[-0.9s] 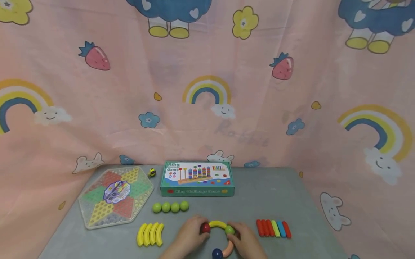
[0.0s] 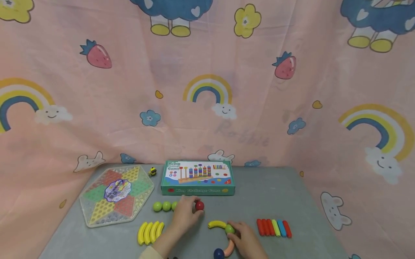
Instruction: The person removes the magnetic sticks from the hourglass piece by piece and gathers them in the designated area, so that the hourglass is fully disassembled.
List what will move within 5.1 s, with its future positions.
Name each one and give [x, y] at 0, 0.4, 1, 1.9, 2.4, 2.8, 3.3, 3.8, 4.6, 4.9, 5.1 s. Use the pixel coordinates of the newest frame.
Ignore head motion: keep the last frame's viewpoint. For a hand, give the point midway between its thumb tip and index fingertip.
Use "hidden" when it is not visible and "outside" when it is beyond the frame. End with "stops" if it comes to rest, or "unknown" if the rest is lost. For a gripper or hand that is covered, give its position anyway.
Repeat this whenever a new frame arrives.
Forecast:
yellow curved magnetic stick: [217, 224] [217, 224] [217, 224] [212, 229] [211, 239] [211, 240] [189, 230] [167, 232] stops
green magnetic ball: [230, 229] [230, 229] [230, 230] [225, 228] [225, 228] [225, 229] [224, 229] [224, 229] [217, 232] [211, 237] [211, 239]
pink curved magnetic stick: [230, 248] [230, 248] [230, 248] [230, 246] [230, 247] [231, 247] [231, 247] [230, 247] [226, 239] [223, 240] [223, 241]
dark blue magnetic ball: [219, 254] [219, 254] [219, 254] [223, 253] [223, 253] [224, 254] [223, 255] [223, 254] [227, 254] hidden hidden
left hand: [207, 205] [204, 201] [202, 202] [221, 233] [220, 242] [220, 243] [201, 232] [178, 234] [202, 238] [217, 237] [221, 239]
right hand: [233, 228] [233, 228] [233, 228] [231, 228] [229, 227] [229, 228] [230, 228] [229, 228] [230, 242] [226, 241] [226, 241]

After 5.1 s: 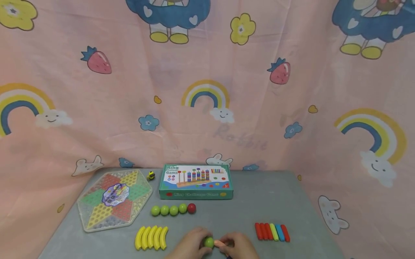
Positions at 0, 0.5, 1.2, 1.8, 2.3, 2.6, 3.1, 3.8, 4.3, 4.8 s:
green magnetic ball: [209, 243] [206, 245] [203, 205] [203, 209] stops
pink curved magnetic stick: [221, 245] [221, 245] [221, 245] [221, 245] [216, 248] [210, 251] [210, 250] [196, 247] [172, 240] hidden
dark blue magnetic ball: hidden hidden [231, 258] [231, 258] [229, 255] [225, 249] [229, 244] [228, 244] [222, 238] hidden
left hand: [219, 243] [215, 245] [211, 204] [212, 204] [219, 243] [221, 252] [220, 249] [209, 244] [187, 240] unknown
right hand: [224, 245] [223, 244] [223, 243] [226, 239] [232, 254] [225, 248] [229, 243] [228, 243] [223, 238] unknown

